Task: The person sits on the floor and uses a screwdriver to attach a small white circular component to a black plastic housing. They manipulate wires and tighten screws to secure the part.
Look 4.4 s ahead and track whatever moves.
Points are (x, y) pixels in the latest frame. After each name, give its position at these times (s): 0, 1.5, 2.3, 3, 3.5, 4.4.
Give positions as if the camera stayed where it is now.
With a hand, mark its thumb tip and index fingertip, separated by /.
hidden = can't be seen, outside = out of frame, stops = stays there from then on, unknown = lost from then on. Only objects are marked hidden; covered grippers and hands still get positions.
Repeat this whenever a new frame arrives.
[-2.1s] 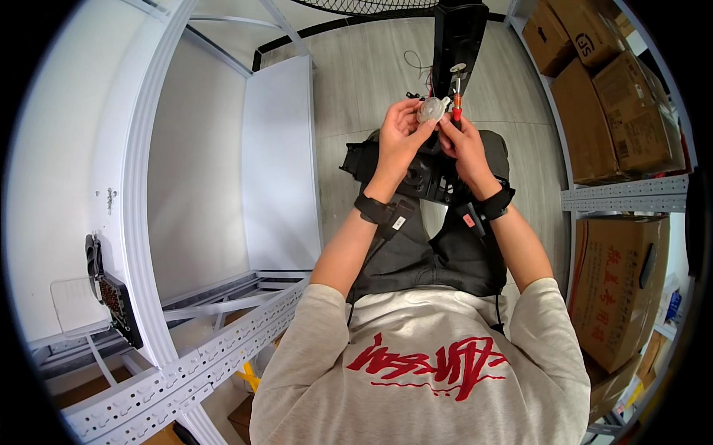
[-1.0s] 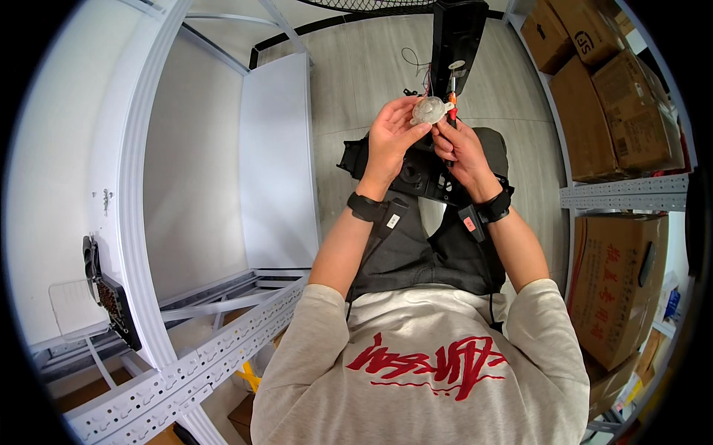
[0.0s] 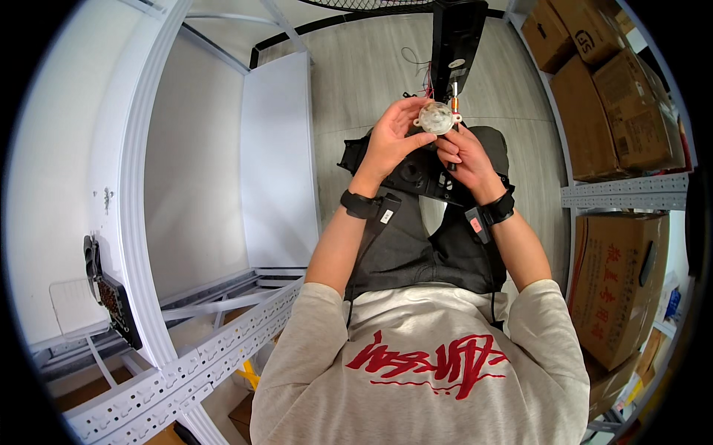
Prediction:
round white plastic component: (437, 118) (428, 115) (442, 113) (444, 138) (439, 137) (436, 147)
red and black screwdriver: (455, 120) (451, 122) (464, 120) (450, 159) stops
left hand: (434, 137)/(426, 99) (427, 113)/(432, 110) (449, 133)/(429, 91) (435, 157)/(444, 111) (436, 159)/(446, 115) (430, 167)/(452, 132)
right hand: (445, 121)/(437, 118) (437, 122)/(443, 115) (455, 115)/(442, 115) (445, 130)/(441, 144) (444, 133)/(435, 141) (438, 136)/(437, 148)

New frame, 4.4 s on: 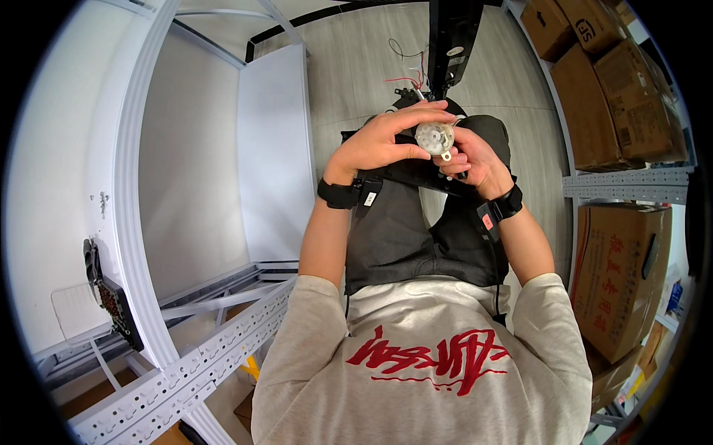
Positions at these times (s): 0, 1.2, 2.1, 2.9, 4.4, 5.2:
round white plastic component: (435, 137) (429, 127) (432, 130) (424, 119) stops
red and black screwdriver: (449, 154) (444, 148) (444, 150) (446, 125) stops
left hand: (429, 158)/(450, 122) (426, 149)/(439, 106) (428, 152)/(441, 107) (422, 143)/(426, 93) (427, 143)/(418, 87) (427, 145)/(420, 89)
right hand: (436, 126)/(435, 138) (435, 125)/(426, 127) (438, 126)/(428, 134) (446, 115)/(432, 125) stops

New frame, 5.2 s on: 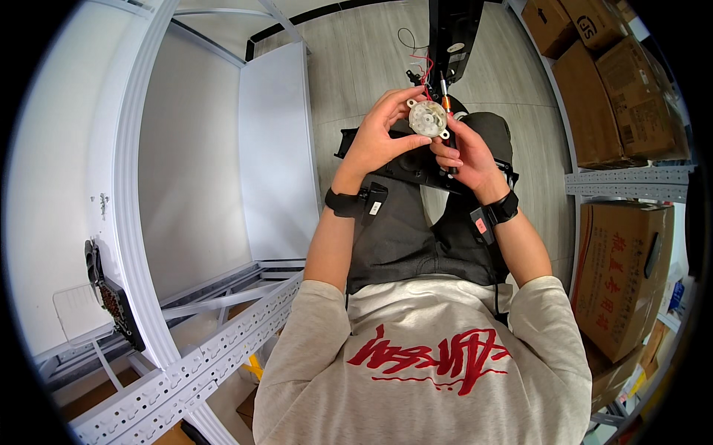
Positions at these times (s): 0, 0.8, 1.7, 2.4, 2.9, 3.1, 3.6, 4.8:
round white plastic component: (428, 119) (429, 120) (430, 119) (425, 116) (420, 115) (418, 114) (415, 117) (414, 141)
red and black screwdriver: (449, 122) (449, 123) (450, 124) (450, 121) (453, 119) (454, 119) (457, 113) (428, 132)
left hand: (428, 143)/(421, 87) (429, 143)/(421, 88) (428, 143)/(420, 87) (425, 140)/(416, 86) (422, 136)/(411, 89) (421, 135)/(407, 89) (417, 135)/(401, 90) (339, 149)/(346, 143)
right hand: (449, 117)/(435, 123) (450, 118)/(434, 123) (451, 117)/(437, 124) (448, 119)/(438, 129) (444, 124)/(433, 119) (440, 125)/(430, 120) (433, 122)/(432, 107) (408, 155)/(429, 138)

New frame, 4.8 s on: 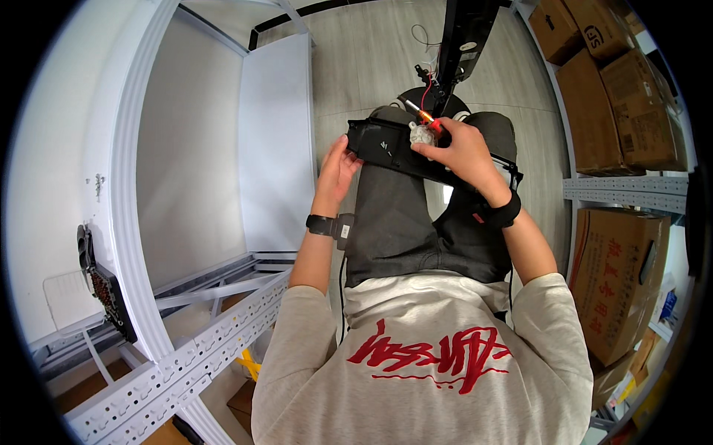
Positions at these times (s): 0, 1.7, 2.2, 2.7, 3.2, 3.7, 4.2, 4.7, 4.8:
round white plastic component: (422, 135) (436, 104) (431, 100) stops
red and black screwdriver: (437, 127) (451, 96) (445, 92) (442, 91) (448, 91) (447, 88) (435, 81) (432, 86) (431, 86)
black plastic housing: (429, 157) (436, 114) (429, 106) (427, 106) (426, 109) (428, 108) stops
left hand: (345, 139)/(352, 134) (419, 98)/(422, 88) (413, 90)/(417, 87) (414, 94)/(416, 84) (420, 97)/(417, 85) (427, 98)/(418, 84) (426, 97)/(412, 79) stops
right hand: (417, 148)/(437, 133) (428, 115)/(450, 95) (423, 109)/(444, 91) (419, 109)/(443, 90) (434, 103)/(444, 91) (445, 97)/(448, 83) (442, 94)/(433, 72) (439, 103)/(431, 88) (437, 101)/(429, 87)

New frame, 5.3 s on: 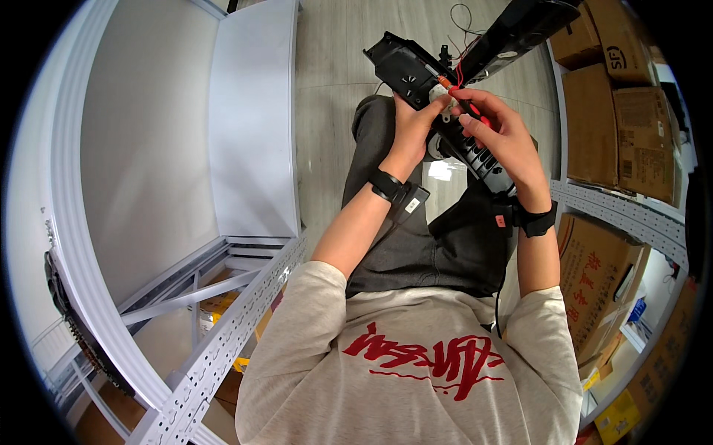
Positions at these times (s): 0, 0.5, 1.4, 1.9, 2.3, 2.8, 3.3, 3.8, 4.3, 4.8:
red and black screwdriver: (461, 97) (462, 96) (465, 96) (465, 96) (458, 96) (463, 94) (465, 97) (448, 97) (488, 99) (487, 107)
left hand: (444, 96)/(432, 81) (451, 100)/(437, 78) (444, 97)/(426, 82) (442, 97)/(422, 81) (440, 97)/(425, 83) (442, 93)/(432, 82) (441, 95)/(431, 84) (441, 99)/(425, 83) (443, 97)/(393, 58) (440, 100)/(435, 91)
right hand: (463, 119)/(455, 95) (464, 122)/(454, 85) (456, 92)/(447, 87) (455, 91)/(447, 87) (449, 90)/(442, 88) (454, 89)/(447, 86) (457, 92)/(450, 89) (440, 92)/(435, 90) (485, 93)/(473, 88) (485, 100)/(472, 98)

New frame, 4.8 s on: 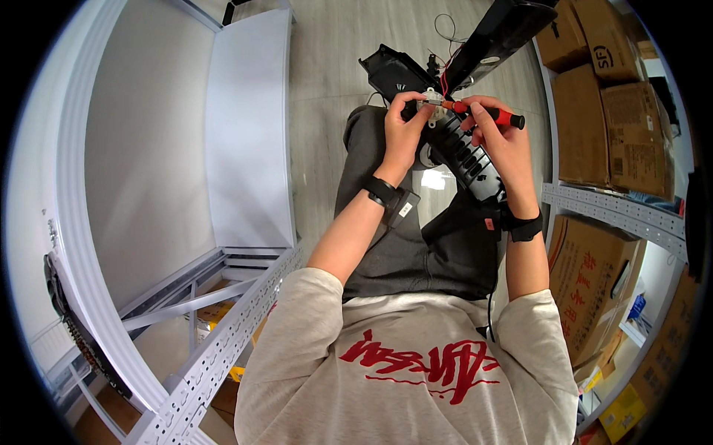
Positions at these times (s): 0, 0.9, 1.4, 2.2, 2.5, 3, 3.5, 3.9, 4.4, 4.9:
red and black screwdriver: (476, 111) (477, 113) (476, 107) (482, 91) (479, 88) (473, 86) (469, 79) (460, 70) stops
right hand: (473, 105)/(462, 103) (475, 105)/(464, 103) (479, 106)/(464, 102) (481, 87)/(479, 87) (476, 84)/(476, 82) (468, 82)/(469, 81) (456, 72)/(480, 48) (467, 65)/(471, 33) (464, 68)/(466, 32) (465, 65)/(469, 27)

